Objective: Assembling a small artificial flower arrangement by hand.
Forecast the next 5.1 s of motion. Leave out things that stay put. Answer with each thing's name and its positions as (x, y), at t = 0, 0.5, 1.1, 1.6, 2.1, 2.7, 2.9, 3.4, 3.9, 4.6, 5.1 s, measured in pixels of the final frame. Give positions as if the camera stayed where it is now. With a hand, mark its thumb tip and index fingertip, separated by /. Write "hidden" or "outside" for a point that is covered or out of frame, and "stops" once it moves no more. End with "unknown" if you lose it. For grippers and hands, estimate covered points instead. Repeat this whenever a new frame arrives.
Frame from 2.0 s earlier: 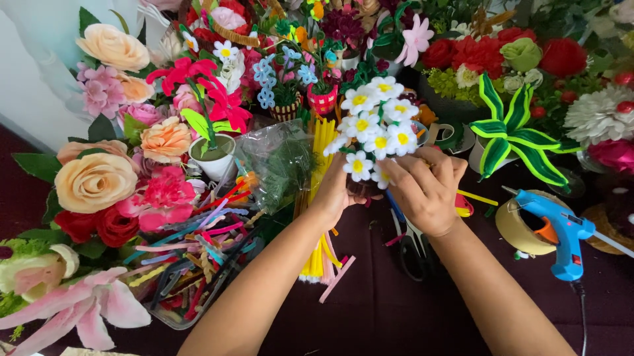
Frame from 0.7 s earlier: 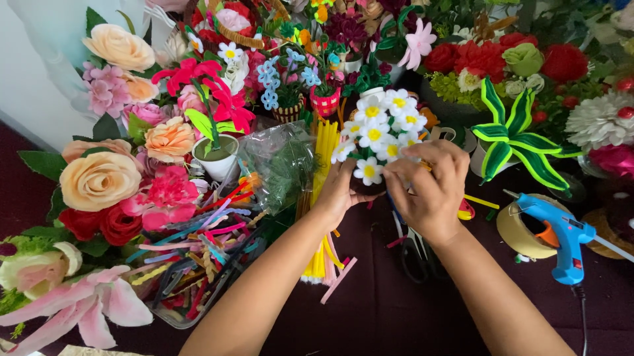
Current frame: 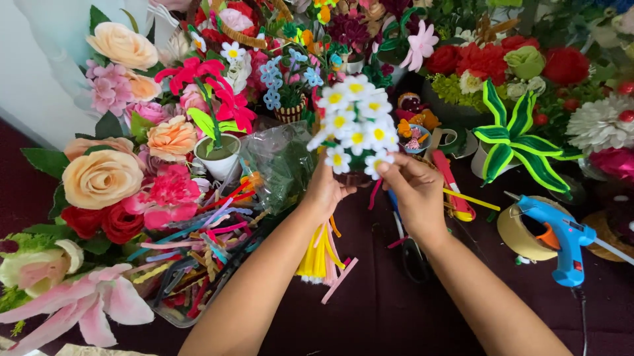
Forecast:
white pipe-cleaner daisies in small brown pot: (355, 131) (363, 133) (353, 128) (353, 132) (357, 134) (351, 132) (358, 134) (369, 144) (375, 133) (371, 128) (381, 136)
left hand: (342, 139)/(355, 151) (341, 142)/(351, 151) (333, 140)/(356, 157) (332, 144)/(359, 165) (330, 144)/(359, 169) (326, 141)/(353, 168) (331, 144)/(356, 174) (344, 152)/(363, 180) (346, 148)/(365, 163) (359, 158)/(340, 145) (362, 165)/(342, 151)
right hand: (379, 166)/(380, 156) (377, 162)/(376, 162) (395, 159)/(387, 165) (399, 167)/(398, 172) (381, 175)/(384, 160) (415, 167)/(409, 146) (406, 152)/(408, 125) (411, 155)/(410, 140) (431, 154)/(432, 126) (384, 162)/(386, 152) (384, 169)/(372, 169)

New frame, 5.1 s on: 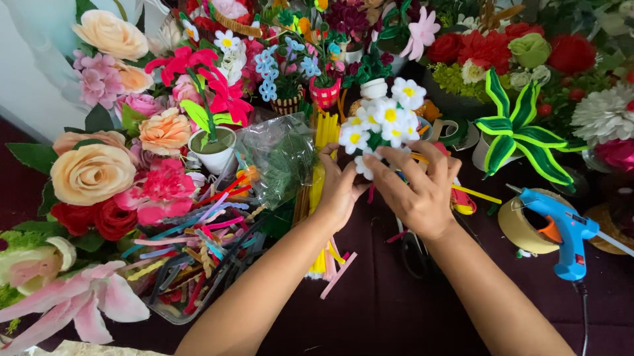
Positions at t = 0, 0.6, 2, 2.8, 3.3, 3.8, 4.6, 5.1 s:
white pipe-cleaner daisies in small brown pot: (379, 129) (380, 131) (360, 128) (366, 128) (381, 137) stops
left hand: (360, 158)/(340, 144) (388, 175)/(361, 143) (383, 169)/(341, 132) (384, 175)/(347, 140) (395, 187)/(360, 149) (396, 190)/(363, 152) (396, 193)/(364, 148) (402, 193)/(371, 147)
right hand: (383, 163)/(370, 162) (408, 157)/(397, 157) (389, 147)/(387, 161) (409, 135)/(409, 140) (404, 143)/(421, 127) (400, 149)/(411, 115) (406, 141)/(408, 131) (414, 144)/(409, 131)

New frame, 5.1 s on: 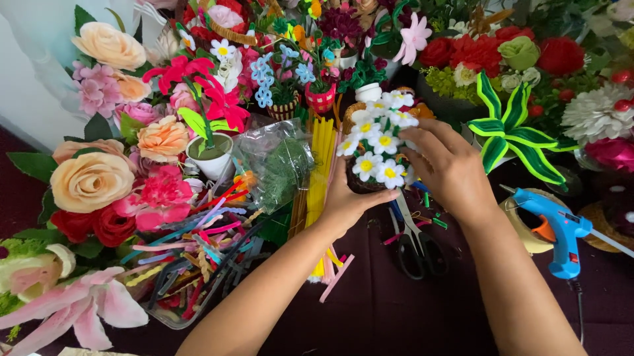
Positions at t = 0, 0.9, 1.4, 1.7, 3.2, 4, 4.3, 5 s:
white pipe-cleaner daisies in small brown pot: (375, 140) (376, 140) (361, 133) (364, 134) (368, 134) (361, 132) stops
left hand: (397, 196)/(366, 151) (396, 191)/(360, 143) (397, 180)/(355, 141) (400, 183)/(360, 143) (389, 181)/(359, 155) (387, 180)/(353, 148) (389, 179)/(357, 148) (386, 177)/(351, 146)
right hand: (408, 147)/(403, 134) (398, 147)/(391, 143) (383, 160)/(375, 156) (387, 162)/(383, 152) (378, 159)/(385, 160) (372, 166)/(378, 163) (369, 161)/(372, 164) (369, 162)/(367, 163)

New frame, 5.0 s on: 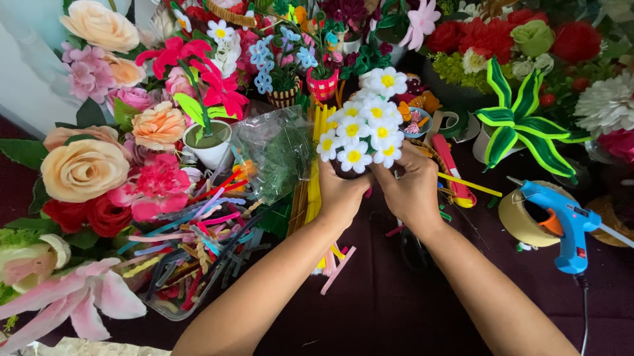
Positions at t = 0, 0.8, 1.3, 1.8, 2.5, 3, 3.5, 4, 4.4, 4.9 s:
white pipe-cleaner daisies in small brown pot: (364, 125) (354, 113) (360, 117) (371, 118) (358, 111) (361, 110) (368, 117) (360, 113) (363, 119) (366, 120)
left hand: (390, 168)/(353, 136) (386, 162)/(350, 129) (389, 169)/(355, 134) (390, 171)/(362, 139) (398, 163)/(374, 129) (379, 168)/(360, 131) (381, 178)/(360, 138) (375, 176)/(356, 134) (377, 183)/(364, 137) (376, 181)/(361, 137)
right hand: (372, 152)/(370, 153) (383, 154)/(387, 150) (392, 151)/(377, 139) (382, 154)/(378, 151) (390, 169)/(393, 150) (407, 142)/(410, 130) (401, 142)/(406, 138) (427, 130)/(421, 119) (409, 130)/(412, 125) (407, 134)/(411, 125)

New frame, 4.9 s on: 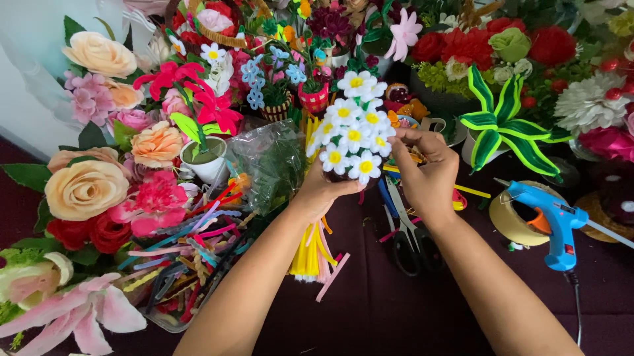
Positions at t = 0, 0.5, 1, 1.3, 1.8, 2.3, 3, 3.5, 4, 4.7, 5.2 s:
white pipe-cleaner daisies in small brown pot: (352, 130) (348, 126) (346, 128) (355, 132) (366, 124) (383, 132) (362, 126) (360, 130) (364, 139) (364, 142) (365, 145)
left hand: (365, 187)/(349, 146) (367, 182)/(344, 146) (367, 174)/(337, 140) (373, 177)/(340, 143) (368, 171)/(322, 137) (348, 151)/(360, 146) (345, 154)/(334, 140) (347, 158)/(336, 146) (353, 160)/(349, 149) (345, 155)/(355, 152) (350, 155)/(348, 153)
right hand: (391, 141)/(394, 132) (386, 151)/(383, 145) (410, 138)/(402, 119) (402, 142)/(391, 118) (341, 177)/(358, 149) (371, 183)/(375, 137) (358, 158)/(371, 147) (368, 156)/(380, 145) (372, 158)/(381, 148) (378, 148)/(380, 141) (371, 148)/(372, 145)

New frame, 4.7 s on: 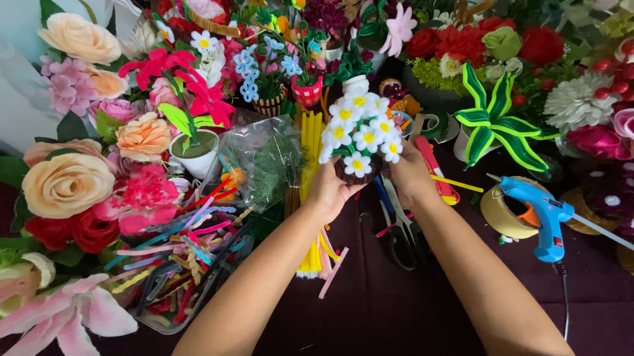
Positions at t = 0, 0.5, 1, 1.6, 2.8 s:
left hand: (341, 150)/(350, 147) (347, 150)/(344, 148) (345, 150)/(346, 145) (360, 159)/(340, 140) (356, 158)/(340, 136)
right hand: (375, 143)/(376, 136) (368, 143)/(368, 140) (369, 150)/(367, 149) (352, 155)/(357, 146) (371, 150)/(373, 148)

